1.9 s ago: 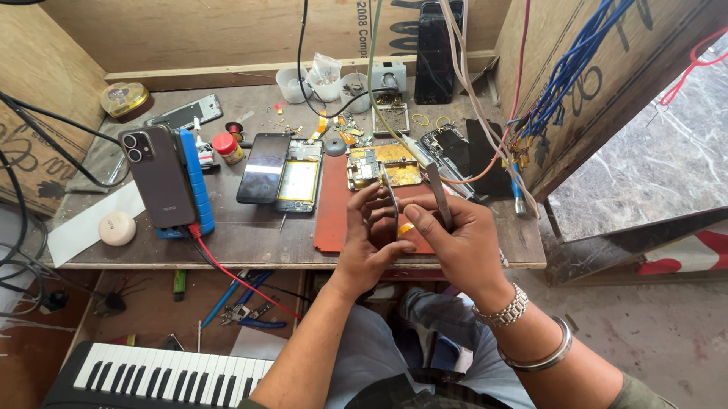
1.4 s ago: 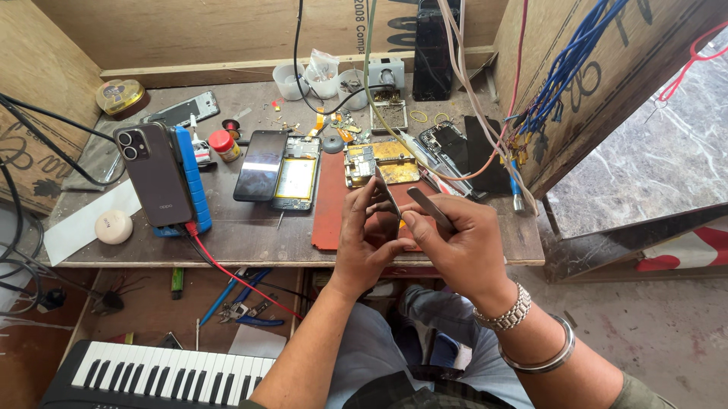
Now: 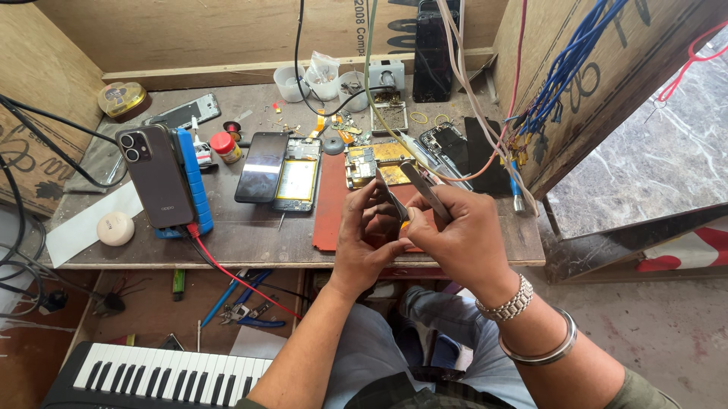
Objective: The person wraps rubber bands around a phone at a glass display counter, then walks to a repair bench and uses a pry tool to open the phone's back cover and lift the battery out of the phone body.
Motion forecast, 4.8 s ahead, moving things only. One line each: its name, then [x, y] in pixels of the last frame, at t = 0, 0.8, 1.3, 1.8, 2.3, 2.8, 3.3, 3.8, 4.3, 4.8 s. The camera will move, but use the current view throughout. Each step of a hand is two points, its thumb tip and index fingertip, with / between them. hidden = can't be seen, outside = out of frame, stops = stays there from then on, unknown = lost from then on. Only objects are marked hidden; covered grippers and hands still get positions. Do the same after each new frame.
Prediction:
phone display panel with orange flex cable: [391, 202] [395, 204] [399, 203] [407, 214] [408, 218] [407, 218] [405, 214] [395, 211] [389, 209] [387, 202]
metal tweezers: [428, 194] [446, 182] [464, 180] [503, 181] [510, 189] [512, 190] [493, 187] [467, 189] [450, 191] [495, 218]
left hand: [419, 240]/[378, 170] [418, 242]/[378, 173] [411, 240]/[365, 175] [407, 246]/[356, 173] [396, 254]/[353, 184] [394, 253]/[353, 183] [403, 254]/[365, 183] [404, 252]/[361, 182] [406, 245]/[362, 179] [404, 235]/[353, 184]
right hand: [412, 215]/[415, 214] [425, 206]/[426, 210] [437, 204]/[439, 208] [474, 208]/[470, 212] [481, 212]/[478, 214] [482, 212]/[479, 214] [461, 217]/[455, 218] [438, 214]/[435, 215] [424, 215]/[421, 216] [499, 217]/[452, 222]

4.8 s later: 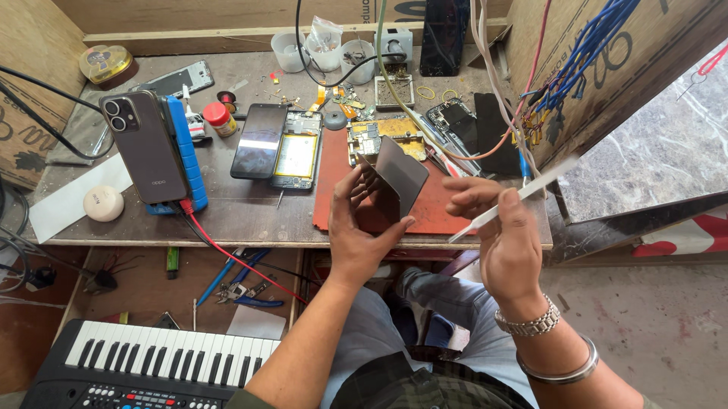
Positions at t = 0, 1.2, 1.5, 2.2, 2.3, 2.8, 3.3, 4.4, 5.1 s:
metal tweezers: [512, 200] [488, 228] [484, 228] [484, 229] [484, 229] [484, 229] [484, 228] [485, 229] [492, 221]
left hand: [412, 216]/[361, 162] [412, 216]/[355, 175] stops
right hand: [516, 198]/[465, 203] [451, 217]/[449, 196] [448, 218]/[443, 196] [448, 218]/[444, 197] [448, 220]/[444, 197] [447, 218]/[443, 196] [446, 218]/[443, 195] [447, 216]/[441, 198] [457, 201]/[456, 178]

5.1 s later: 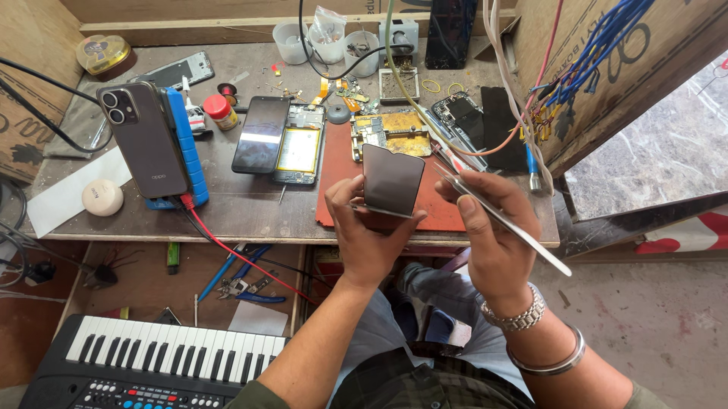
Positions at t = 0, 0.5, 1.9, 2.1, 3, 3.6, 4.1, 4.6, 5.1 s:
phone display panel with orange flex cable: [391, 183] [384, 225] [415, 202] [415, 201] [394, 227] [354, 187] [370, 196] [400, 199] [396, 203]
metal tweezers: [504, 220] [488, 248] [533, 202] [532, 203] [460, 275] [492, 253] [478, 250] [470, 226] [470, 227]
left hand: [425, 214]/[360, 175] [419, 225]/[377, 185] [429, 221]/[389, 185] [430, 222]/[385, 184] [423, 228]/[370, 184] [342, 202]/[363, 161] [347, 191]/[385, 186] [386, 200]/[371, 167] [384, 200]/[369, 170]
right hand: [467, 200]/[467, 176] [445, 226]/[455, 203] [493, 176]/[502, 162] [491, 179]/[499, 166] [410, 273]/[418, 251] [457, 234]/[455, 220] [436, 236]/[441, 216] [429, 212]/[451, 204] [428, 214]/[448, 206]

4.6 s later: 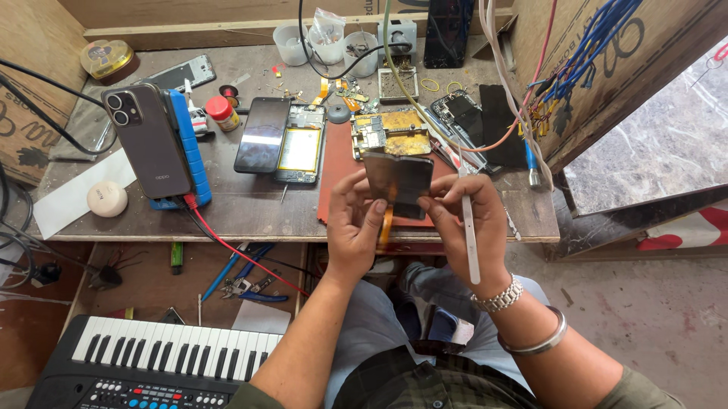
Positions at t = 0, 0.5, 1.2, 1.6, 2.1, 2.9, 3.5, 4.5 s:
phone display panel with orange flex cable: [398, 185] [396, 190] [229, 240] [249, 218] [248, 206] stops
metal tweezers: [468, 218] [468, 219] [461, 213] [461, 215] [458, 214] [454, 218] [463, 215] [323, 172]
black smartphone: [263, 134] [263, 134] [263, 134] [263, 134] [263, 134] [270, 121] [284, 149] [280, 179]
left hand: [386, 194]/[371, 161] [384, 194]/[369, 166] [212, 252]/[193, 238] [230, 221]/[215, 208] [243, 222]/[233, 213] [298, 139]/[243, 74] [248, 148]/[301, 118] [234, 173]/[282, 133]
right hand: [428, 205]/[449, 197] [427, 208]/[446, 199] [426, 204]/[434, 191] [426, 205]/[435, 193] [424, 208]/[431, 195] [421, 208]/[424, 197] [439, 194]/[425, 171] [366, 208]/[365, 171]

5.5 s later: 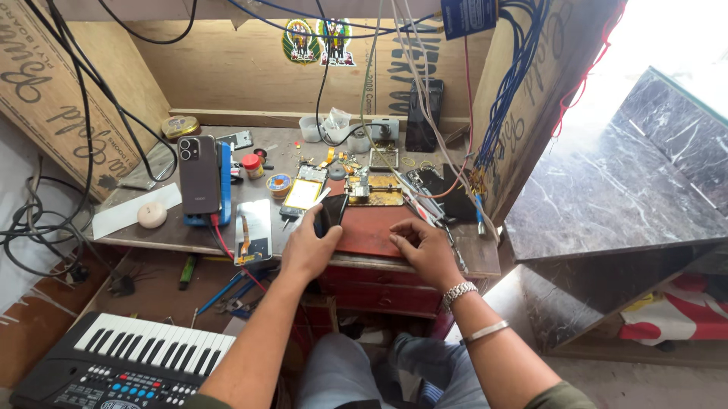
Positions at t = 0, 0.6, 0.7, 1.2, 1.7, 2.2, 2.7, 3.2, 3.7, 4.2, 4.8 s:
black smartphone: [331, 215] [357, 204] [361, 198] [357, 202] [381, 204] [386, 201] [387, 200] [391, 200] [391, 201] [390, 206] [391, 207]
left hand: [350, 215]/[321, 185] [350, 179]/[385, 167] [349, 180]/[392, 166] [341, 189]/[375, 173] [385, 204]/[365, 167] [378, 210]/[368, 171] [381, 210]/[369, 168] [383, 208]/[373, 169] [388, 204]/[372, 174] [386, 203]/[361, 159] [376, 192]/[363, 159]
right hand: [382, 229]/[384, 220] [389, 225]/[389, 214] [393, 225]/[391, 211] [405, 232]/[408, 227] [396, 239]/[396, 224] [411, 226]/[408, 209] [410, 227]/[409, 206] [392, 243]/[408, 197] [387, 251]/[409, 197] [389, 248]/[413, 199] [391, 250]/[415, 201]

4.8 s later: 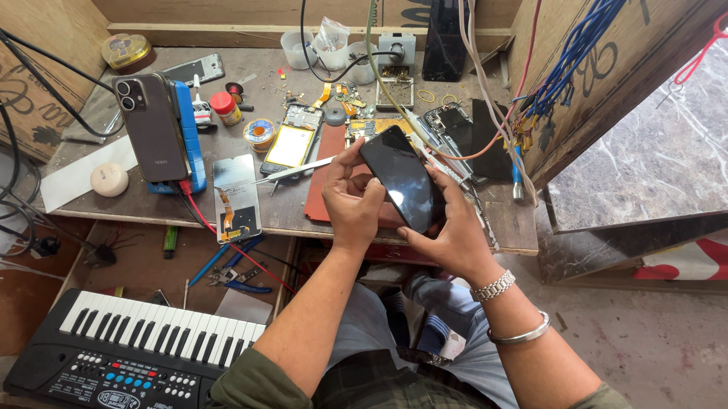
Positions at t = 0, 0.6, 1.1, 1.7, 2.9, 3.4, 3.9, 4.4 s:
black smartphone: [403, 180] [402, 182] [409, 175] [408, 177] [407, 180] [421, 168] [417, 167] [424, 162]
left hand: [383, 167]/[365, 118] [364, 141]/[365, 118] [397, 179]/[368, 110] [396, 184]/[367, 114] [386, 154]/[371, 116] [413, 187]/[396, 120] [407, 180]/[390, 120] [423, 196]/[402, 107]
right hand: [402, 232]/[433, 167] [403, 233]/[431, 169] [401, 230]/[435, 169] [400, 230]/[438, 168] [402, 231]/[437, 169] [407, 219]/[442, 158] stops

